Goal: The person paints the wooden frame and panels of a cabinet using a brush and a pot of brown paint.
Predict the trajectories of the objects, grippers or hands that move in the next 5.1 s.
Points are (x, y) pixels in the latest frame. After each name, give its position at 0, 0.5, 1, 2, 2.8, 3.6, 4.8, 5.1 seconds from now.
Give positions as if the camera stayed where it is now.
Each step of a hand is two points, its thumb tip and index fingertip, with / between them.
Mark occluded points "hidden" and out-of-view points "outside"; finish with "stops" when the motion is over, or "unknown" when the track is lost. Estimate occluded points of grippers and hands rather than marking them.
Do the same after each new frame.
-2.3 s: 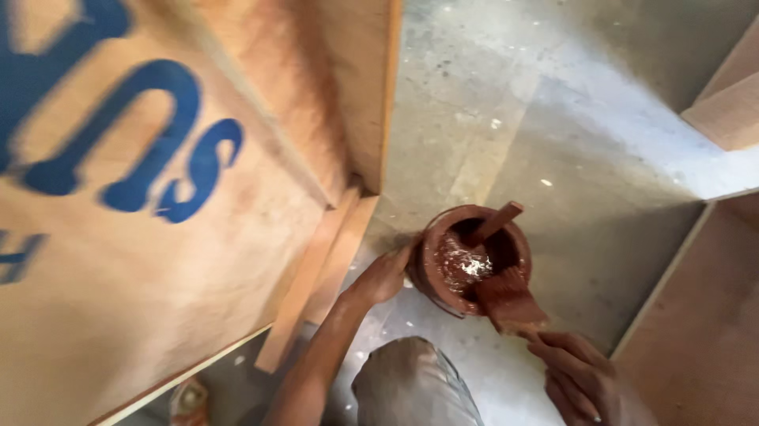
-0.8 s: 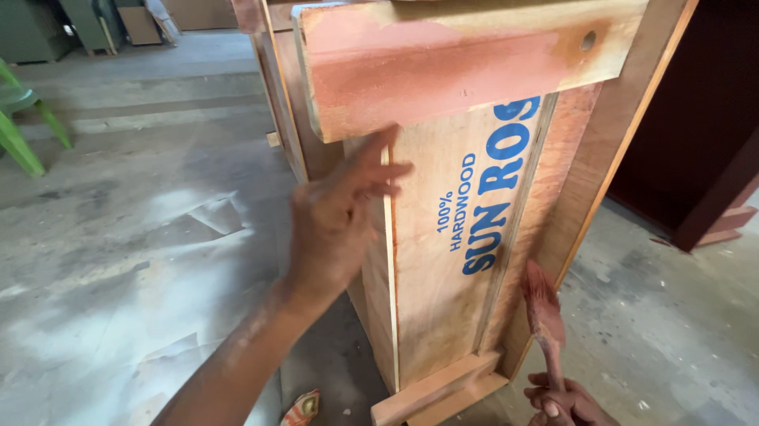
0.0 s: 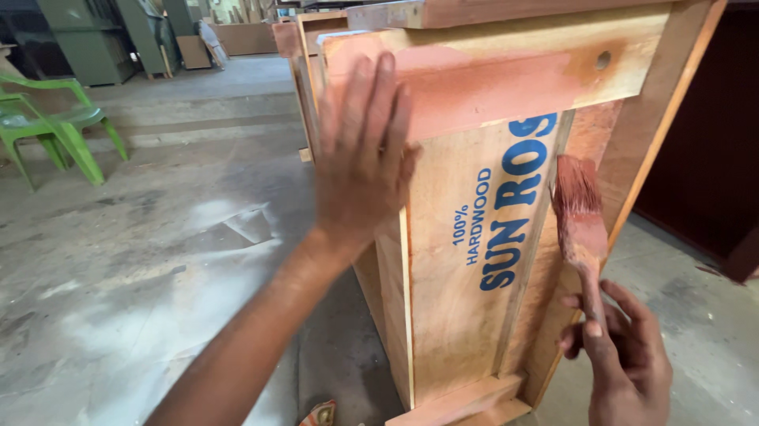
wide paintbrush with wooden handle: (585, 240) (606, 220) (615, 190) (620, 80) (643, 63) (633, 107) (643, 114) (622, 78)
left hand: (424, 141)/(408, 86) (502, 193)/(503, 121) (397, 137)/(354, 53) outside/(368, 15) outside/(361, 5) outside/(357, 6) outside/(357, 8) outside/(355, 10)
right hand: (591, 323)/(605, 286) (613, 305)/(620, 271) (608, 272)/(616, 233) (589, 142)/(603, 114) (605, 129)/(607, 102) (622, 165)/(638, 137) (608, 184)/(631, 155) (591, 129)/(602, 106)

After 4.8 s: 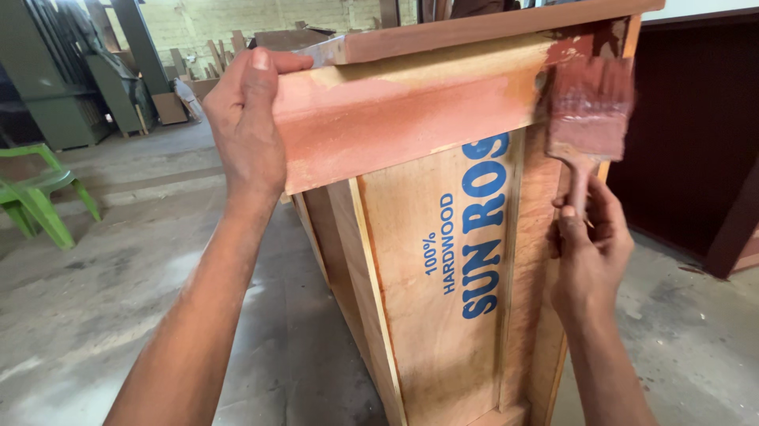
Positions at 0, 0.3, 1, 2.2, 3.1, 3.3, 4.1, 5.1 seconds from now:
wide paintbrush with wooden handle: (586, 138) (562, 107) (555, 85) (514, 86) (479, 97) (433, 107) (436, 111) (321, 172)
left hand: (261, 53)/(299, 69) (255, 55)/(297, 71) (248, 56)/(293, 71) (239, 59)/(287, 73) (237, 60)/(290, 70) (231, 61)/(287, 71) (220, 59)/(294, 67) (242, 87)/(253, 67)
right hand: (566, 206)/(583, 176) (542, 155)/(550, 133) (532, 133)/(544, 105) (485, 148)/(501, 113) (452, 162)/(476, 128) (405, 178)/(430, 142) (415, 186)/(435, 150) (322, 259)/(340, 209)

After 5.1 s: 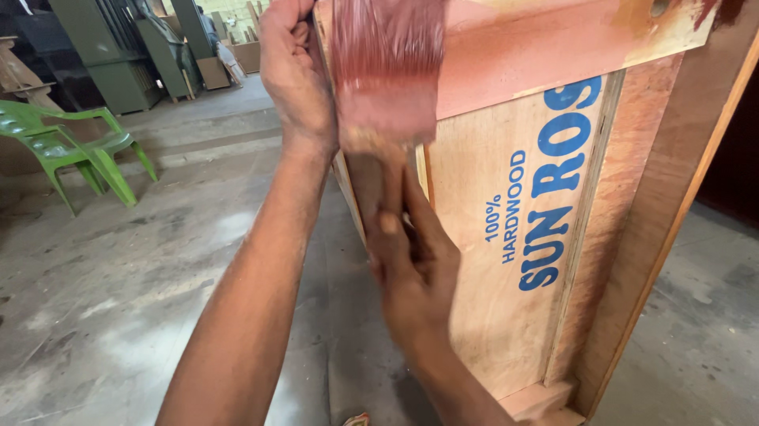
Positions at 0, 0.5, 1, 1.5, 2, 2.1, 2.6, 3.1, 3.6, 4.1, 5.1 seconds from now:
wide paintbrush with wooden handle: (385, 118) (619, 26) (475, 74) (420, 96) outside outside outside outside outside outside outside
left hand: (298, 23)/outside (290, 15)/outside (293, 12)/(348, 2) (296, 13)/outside (426, 326)/(433, 321) (510, 402)/(518, 392) outside outside/(566, 404) (500, 229)/(519, 207) (497, 224)/(507, 210) (491, 225)/(498, 216)
right hand: (384, 214)/(403, 162) (634, 109)/(638, 68) (493, 180)/(501, 126) (438, 203)/(450, 145) outside outside outside outside outside outside outside

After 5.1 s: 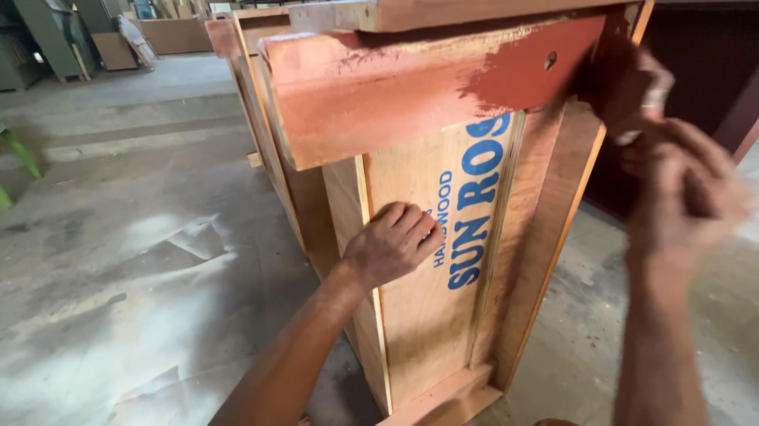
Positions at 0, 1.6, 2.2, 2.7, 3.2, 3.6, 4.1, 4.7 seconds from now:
wide paintbrush with wooden handle: (634, 101) (602, 131) (550, 145) (266, 262) (401, 151) (305, 188) (328, 211) (538, 107)
left hand: (426, 230)/(432, 222) (393, 287)/(411, 261) (382, 290)/(412, 276) (383, 311)/(405, 282) (292, 278)/(330, 251) (277, 310)/(317, 271) (302, 311)/(346, 279) (309, 308)/(342, 278)
right hand: (653, 150)/(650, 126) (608, 195)/(589, 169) (585, 194)/(575, 177) (337, 367)/(328, 329) (430, 231)/(420, 219) (320, 301)/(304, 268) (337, 287)/(316, 250) (542, 202)/(536, 181)

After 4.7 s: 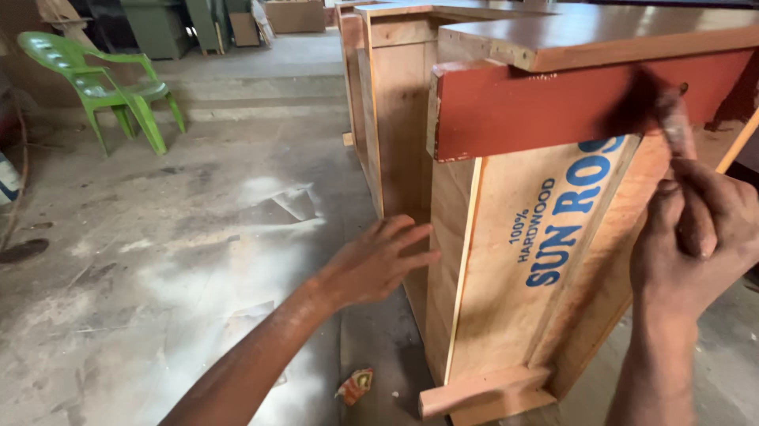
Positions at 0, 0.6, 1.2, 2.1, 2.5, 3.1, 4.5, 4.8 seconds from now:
wide paintbrush with wooden handle: (672, 118) (476, 193) (603, 154) (468, 238) (459, 255) (735, 159) (748, 141) outside
left hand: (401, 274)/(434, 253) (386, 273)/(404, 254) (392, 265)/(396, 242) (488, 340)/(493, 317) (486, 329)/(499, 312) (536, 228)/(564, 202) (536, 227)/(554, 203) (536, 229)/(551, 206)
right hand: (657, 211)/(655, 190) (467, 280)/(467, 254) (631, 219)/(620, 209) (468, 312)/(466, 280) (473, 321)/(472, 293) (704, 231)/(706, 204) (727, 205)/(726, 182) (728, 214)/(728, 188)

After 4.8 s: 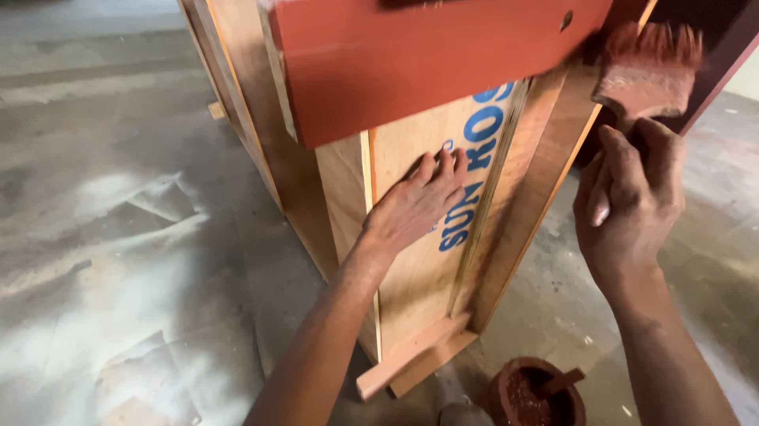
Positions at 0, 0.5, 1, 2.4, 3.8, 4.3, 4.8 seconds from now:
wide paintbrush with wooden handle: (643, 90) (574, 125) (577, 139) (501, 281) outside outside (515, 329)
left hand: (441, 194)/(451, 167) (440, 194)/(451, 170) (439, 194)/(448, 168) (437, 190)/(445, 167) (456, 352)/(481, 327) (421, 344)/(442, 316) (417, 338)/(437, 313)
right hand: (612, 154)/(612, 130) (550, 208)/(545, 179) (553, 204)/(549, 178) (496, 312)/(495, 306) (589, 422)/(586, 422) outside (537, 348)/(537, 343)

